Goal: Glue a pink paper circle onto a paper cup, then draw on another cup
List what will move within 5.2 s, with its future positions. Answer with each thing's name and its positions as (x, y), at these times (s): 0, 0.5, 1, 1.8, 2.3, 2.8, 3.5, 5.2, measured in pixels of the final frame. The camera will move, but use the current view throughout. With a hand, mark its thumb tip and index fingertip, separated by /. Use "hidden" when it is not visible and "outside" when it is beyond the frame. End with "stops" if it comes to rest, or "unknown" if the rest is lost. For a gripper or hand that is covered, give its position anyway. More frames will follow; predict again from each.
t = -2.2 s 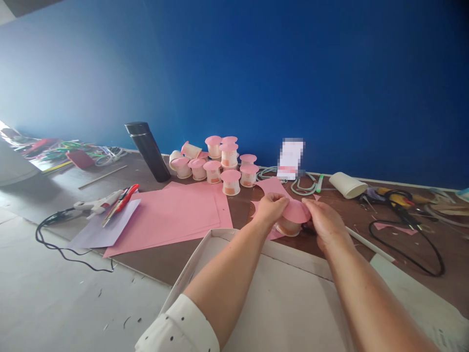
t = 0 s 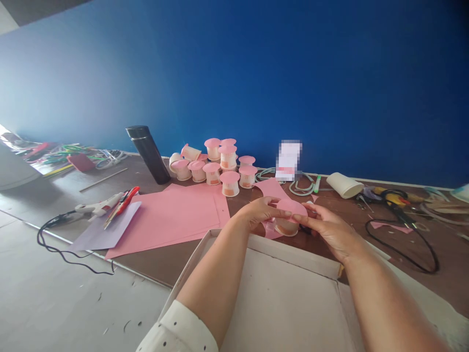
paper cup with pink circle top: (289, 217) (289, 217) (289, 218) (290, 216) (290, 217) (285, 200) (288, 193) (288, 212)
left hand: (293, 215)/(283, 200) (293, 218)/(283, 202) (291, 208)/(283, 199) (289, 206)/(282, 200) (286, 204)/(282, 201) (291, 210)/(286, 195) (286, 198)/(293, 192) (281, 216)/(275, 193)

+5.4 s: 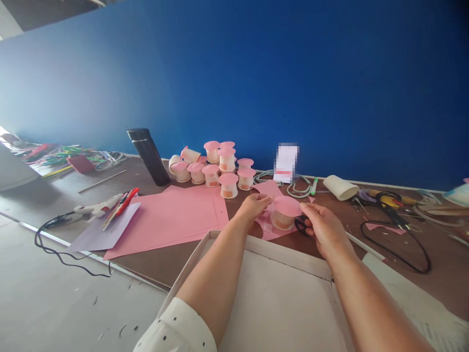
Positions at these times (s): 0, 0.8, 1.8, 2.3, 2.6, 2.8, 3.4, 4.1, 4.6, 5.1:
right hand: (299, 203)/(300, 205) (291, 208)/(293, 205) (296, 203)/(297, 207) (302, 200)/(300, 204) (301, 198)/(297, 203) (297, 202)/(296, 203) (297, 197)/(295, 202) (291, 195)/(291, 199) (288, 198)/(290, 201) (295, 201)/(297, 203)

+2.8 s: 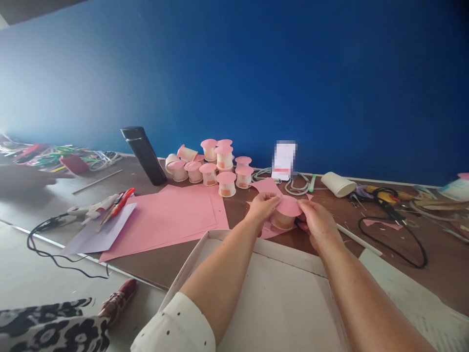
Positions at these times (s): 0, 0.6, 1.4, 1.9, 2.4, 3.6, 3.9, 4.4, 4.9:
paper cup with pink circle top: (285, 213) (286, 214) (286, 215) (286, 215) (288, 215) (285, 209) (267, 187) (206, 157) (202, 156)
left hand: (282, 195)/(278, 196) (282, 194)/(280, 197) (285, 196)/(280, 198) (285, 198)/(282, 198) (282, 197)/(280, 198) (290, 223)/(280, 201) (278, 197)/(264, 180) (216, 162)/(201, 159) (210, 162)/(200, 162)
right hand: (296, 199)/(294, 200) (295, 194)/(293, 199) (289, 193)/(289, 197) (287, 195)/(288, 198) (294, 199)/(295, 200) (308, 193)/(299, 200) (308, 195)/(301, 200) (292, 194)/(288, 198) (283, 197)/(280, 201)

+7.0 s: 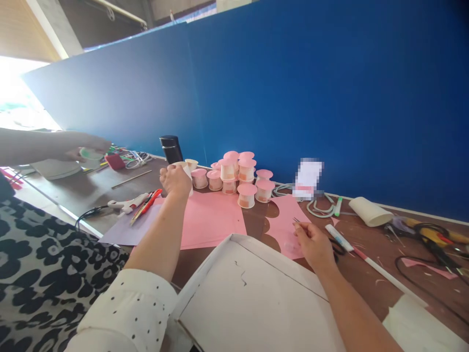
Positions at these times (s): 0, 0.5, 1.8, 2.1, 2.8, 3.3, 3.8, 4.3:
plain white paper cup: hidden hidden (224, 188) (244, 197) (292, 203) (306, 211) (301, 213) (285, 204)
stack of white paper cups: (183, 177) (184, 175) (198, 191) (213, 190) stops
white marker with pink end: (388, 277) (388, 277) (388, 277) (388, 277) (388, 277) (388, 277) (388, 277) (367, 259)
left hand: (181, 175)/(181, 170) (188, 183)/(189, 181) (223, 200)/(225, 204) (239, 204)/(240, 205) (288, 211)/(287, 209) (302, 224)/(300, 221) (294, 214)/(294, 214) (278, 207)/(277, 206)
right hand: (295, 224)/(295, 226) (293, 226)/(292, 227) (295, 226)/(293, 227) (299, 223)/(296, 224) (329, 221)/(321, 221) (312, 220)/(313, 211) (320, 219)/(322, 213) (369, 262)/(368, 251)

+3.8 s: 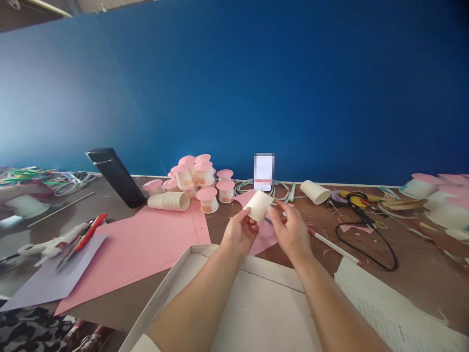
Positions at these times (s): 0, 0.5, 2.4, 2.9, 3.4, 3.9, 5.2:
plain white paper cup: (258, 206) (243, 201) (241, 209) stops
white marker with pink end: (333, 246) (316, 234) hidden (306, 221) (303, 220) (299, 220) (291, 222)
white marker with blue band: (294, 221) (294, 221) hidden (293, 218) (287, 206) (284, 210) (278, 215)
pink marker cap: (311, 232) (311, 230) hidden (298, 210) (310, 203) (302, 207) (292, 209)
left hand: (250, 209)/(251, 209) (235, 205)/(235, 205) (254, 231)/(257, 233) (251, 247)/(254, 242) (275, 231)/(269, 229) (273, 228)/(268, 224) (272, 226)/(268, 225)
right hand: (271, 209)/(275, 202) (319, 236)/(318, 226) unknown

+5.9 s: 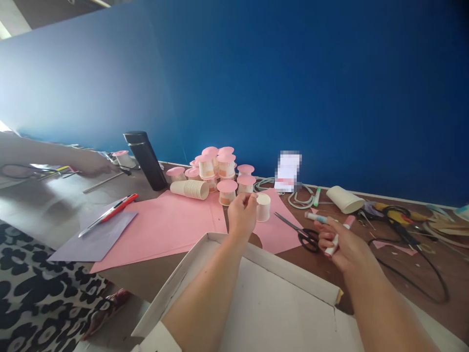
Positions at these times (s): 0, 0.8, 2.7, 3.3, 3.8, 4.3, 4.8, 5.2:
plain white paper cup: (262, 207) (262, 207) (262, 207) (262, 204) (273, 201) (286, 209) (301, 205) (282, 194)
white marker with pink end: (337, 240) (299, 249) (341, 215) (328, 213) (328, 227) (332, 230) (331, 233) (345, 229)
pink marker cap: (350, 221) (290, 223) hidden (280, 237) stops
left hand: (254, 194)/(257, 198) (291, 210)/(291, 218) (292, 236)/(285, 242) (270, 214)/(252, 197) (277, 197)/(276, 195) (293, 211)/(282, 203) (278, 202)/(284, 214) (277, 203)/(276, 206)
right hand: (322, 214)/(323, 220) (290, 224)/(280, 239) (333, 206)/(324, 212) (313, 209)/(305, 209) (309, 211)/(309, 210) (305, 214)/(309, 214) (307, 221)/(311, 220) (326, 211)/(334, 208)

